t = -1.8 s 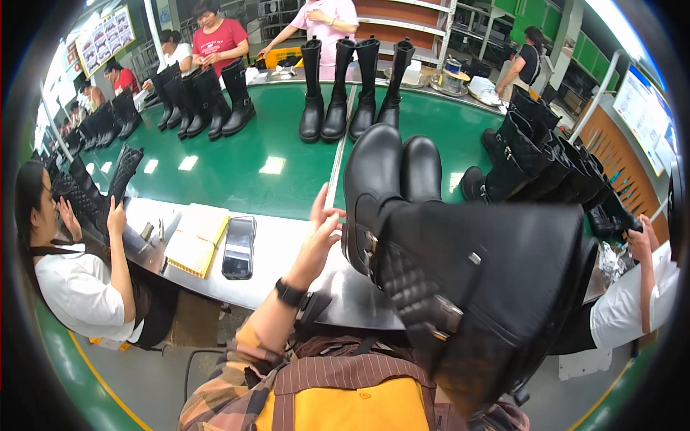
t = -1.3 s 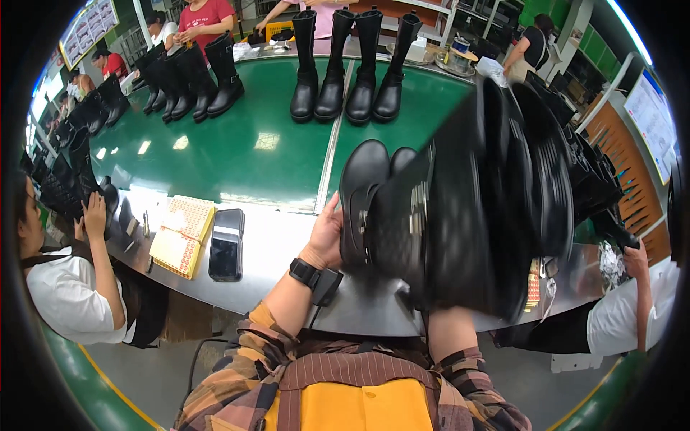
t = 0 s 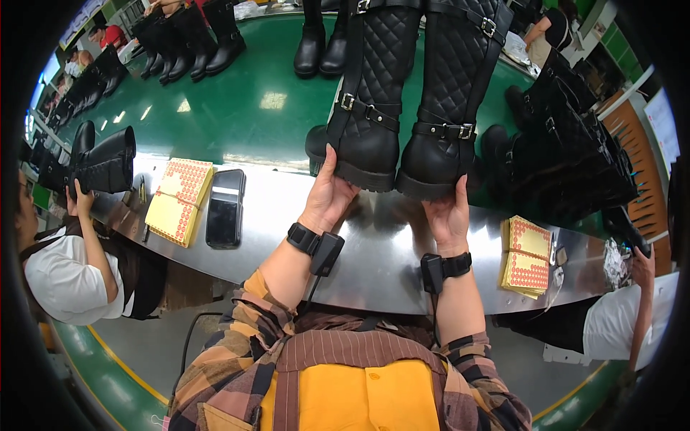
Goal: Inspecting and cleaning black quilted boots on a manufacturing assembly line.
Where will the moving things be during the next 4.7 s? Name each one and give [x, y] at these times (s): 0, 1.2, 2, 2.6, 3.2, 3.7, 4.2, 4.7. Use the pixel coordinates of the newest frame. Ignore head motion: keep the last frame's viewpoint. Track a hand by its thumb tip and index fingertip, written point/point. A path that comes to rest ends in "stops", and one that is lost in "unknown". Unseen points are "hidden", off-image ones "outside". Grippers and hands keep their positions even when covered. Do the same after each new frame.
black quilted boot: [369, 97] [398, 118] [456, 153] [436, 137] [452, 135] [460, 250] [461, 55] [453, 48]
black quilted boot: [447, 102] [456, 116] [490, 200] [454, 205] [459, 212] [437, 169] [438, 48] [420, 34]
left hand: [327, 147]/[350, 143] [334, 154]/[375, 148] [372, 198]/[380, 144] [401, 257]/[406, 168] [405, 255]/[415, 175] [294, 143]/[318, 136] [332, 167]/[342, 168] [350, 178]/[357, 183]
right hand: [466, 177]/[444, 165] [424, 195]/[440, 165] [456, 242]/[463, 215] [529, 246]/[558, 184] [548, 236]/[556, 169] [513, 69]/[532, 83] outside/[490, 6] [422, 36]/[430, 21]

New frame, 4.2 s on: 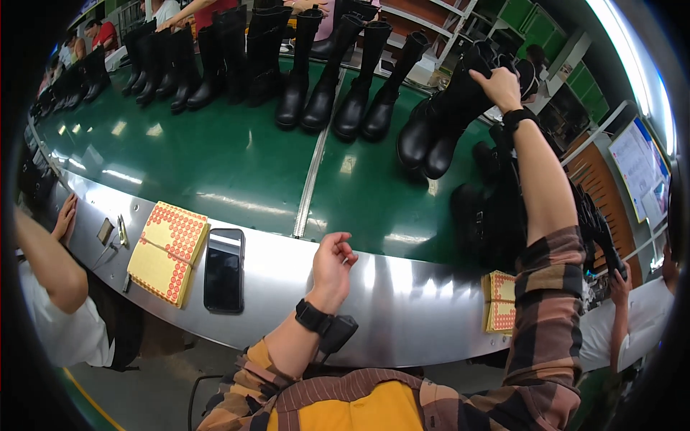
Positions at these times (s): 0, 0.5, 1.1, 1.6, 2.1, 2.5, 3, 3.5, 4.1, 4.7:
black quilted boot: [433, 116] [419, 104] stops
pair of black quilted boots: [480, 215] [480, 215] [480, 215] [513, 216] [463, 177] [286, 143] [65, 197] stops
black quilted boot: hidden hidden [523, 158] [523, 158] [523, 158] [523, 158] [523, 158] [523, 158] [523, 158] [504, 149]
black quilted boot: hidden hidden [545, 150] [545, 150] [545, 150] [545, 150] [545, 150] [545, 150] [545, 150] [519, 138]
left hand: [337, 234]/[345, 236] [353, 245]/[359, 250] [358, 245]/[360, 248] [360, 246]/[361, 247] [373, 250]/[375, 252] [367, 250]/[370, 251] [364, 250]/[367, 252] [358, 251]/[362, 252] [354, 256]/[359, 257] [360, 254]/[362, 255]
right hand: [470, 75]/[489, 81] [427, 109]/[437, 95] [541, 276]/[549, 273] [538, 203]/[552, 195] [502, 91]/[518, 97] [292, 102]/[326, 92] [503, 406]/[563, 382] [494, 336]/[526, 333] [520, 129]/[535, 123] [529, 121]/[530, 111]

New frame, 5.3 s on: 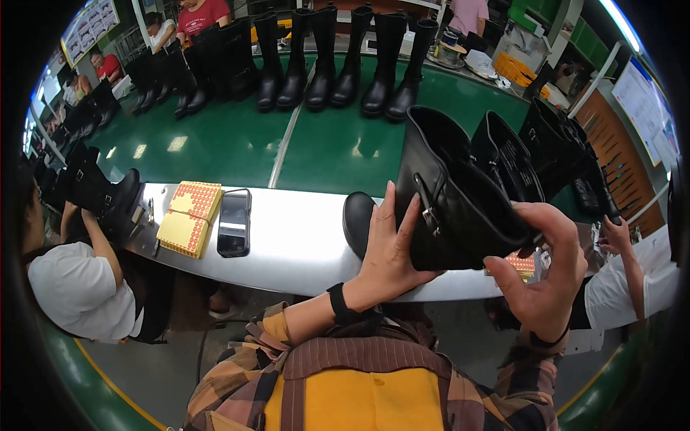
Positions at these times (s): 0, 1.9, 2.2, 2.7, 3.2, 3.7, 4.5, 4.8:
black quilted boot: [437, 205] [314, 225] [315, 229] [287, 235] [355, 159] [442, 227] [360, 122] [357, 126]
black quilted boot: [501, 172] [463, 242] [466, 242] [487, 251] [335, 232] [430, 155] [418, 121] [416, 125]
left hand: [438, 273]/[418, 191] [348, 263]/[366, 247] [346, 269]/[368, 261] [361, 264]/[368, 254] [350, 254]/[363, 236] [351, 168]/[378, 171] [324, 165]/[346, 160] [324, 164]/[345, 159]
right hand: [489, 254]/[525, 211] [441, 271]/[420, 255] [437, 275]/[417, 258] [397, 268]/[406, 241] [424, 197]/[402, 191] [435, 196]/[412, 191] [437, 181]/[417, 173] [438, 179]/[419, 173]

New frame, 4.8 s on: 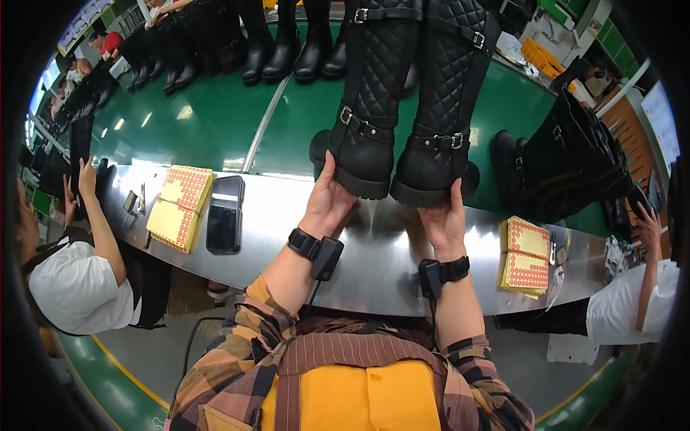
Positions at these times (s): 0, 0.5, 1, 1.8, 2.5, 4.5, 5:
black quilted boot: [369, 108] [371, 94] [383, 94] [499, 179] [511, 136] [472, 61] [472, 61]
black quilted boot: [442, 113] [445, 102] [452, 106] [512, 226] [469, 220] [446, 49] [446, 49]
left hand: [327, 153]/[353, 146] [326, 155]/[355, 148] [332, 158]/[369, 155] [389, 194]/[405, 184] [401, 273]/[417, 192] [367, 185]/[373, 186] [320, 416]/[364, 370]
right hand: [461, 180]/[439, 168] [460, 183]/[439, 168] [456, 190]/[430, 173] [463, 263]/[467, 224] [542, 278]/[581, 226] [444, 264]/[455, 260] [461, 275]/[468, 287]

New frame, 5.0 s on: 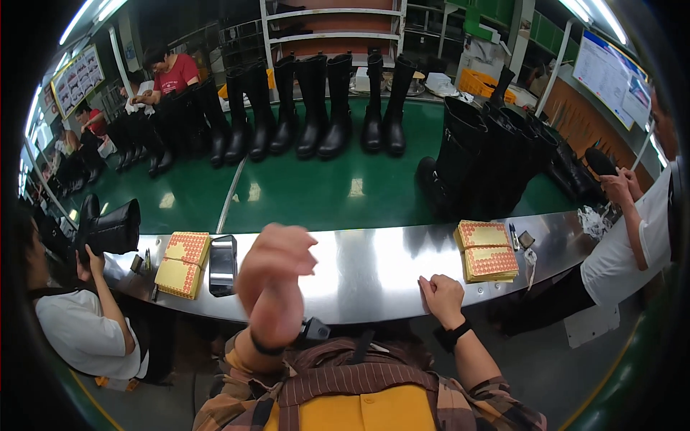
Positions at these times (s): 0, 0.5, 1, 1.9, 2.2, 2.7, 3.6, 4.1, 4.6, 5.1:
black quilted boot: [373, 108] [373, 108] [373, 108] [373, 108] [373, 108] [367, 114] [356, 196] [335, 202] [326, 220] [319, 227]
small thread snips: [513, 237] [513, 237] [513, 237] [513, 237] [513, 237] [513, 237] [513, 237] [513, 237] [531, 228] [414, 259]
right hand: [423, 281]/[434, 291] [424, 280]/[436, 290] [426, 280]/[437, 290] [418, 274]/[426, 282] [377, 199]/[375, 209] [368, 138]/[368, 150] [368, 273]/[363, 285] [514, 239]/[519, 238] [532, 228]/[534, 225] [410, 274]/[420, 276]

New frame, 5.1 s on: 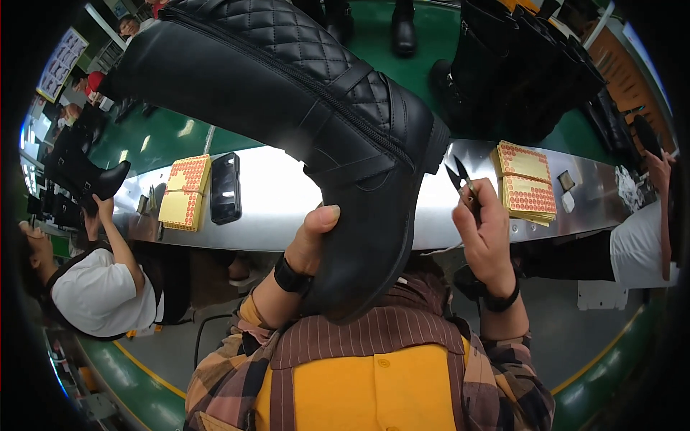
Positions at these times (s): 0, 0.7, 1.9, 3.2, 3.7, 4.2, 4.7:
black quilted boot: [329, 129] [282, 152] [275, 147] [252, 121] [232, 136] [237, 142] [244, 124]
small thread snips: [464, 183] [419, 176] [433, 170] [394, 158] [426, 167] [429, 167] [439, 175]
left hand: [319, 206]/[375, 189] [328, 222]/[370, 194] [333, 215]/[370, 193] [291, 153]/[329, 135] [277, 158]/[307, 138] [274, 164]/[301, 145] [280, 154]/[301, 137]
right hand: [454, 202]/[464, 206] [413, 188]/[433, 195] [426, 173]/[438, 187] [414, 168]/[410, 179] [446, 178]/[442, 190] [450, 177]/[440, 165] [459, 184]/[448, 172]

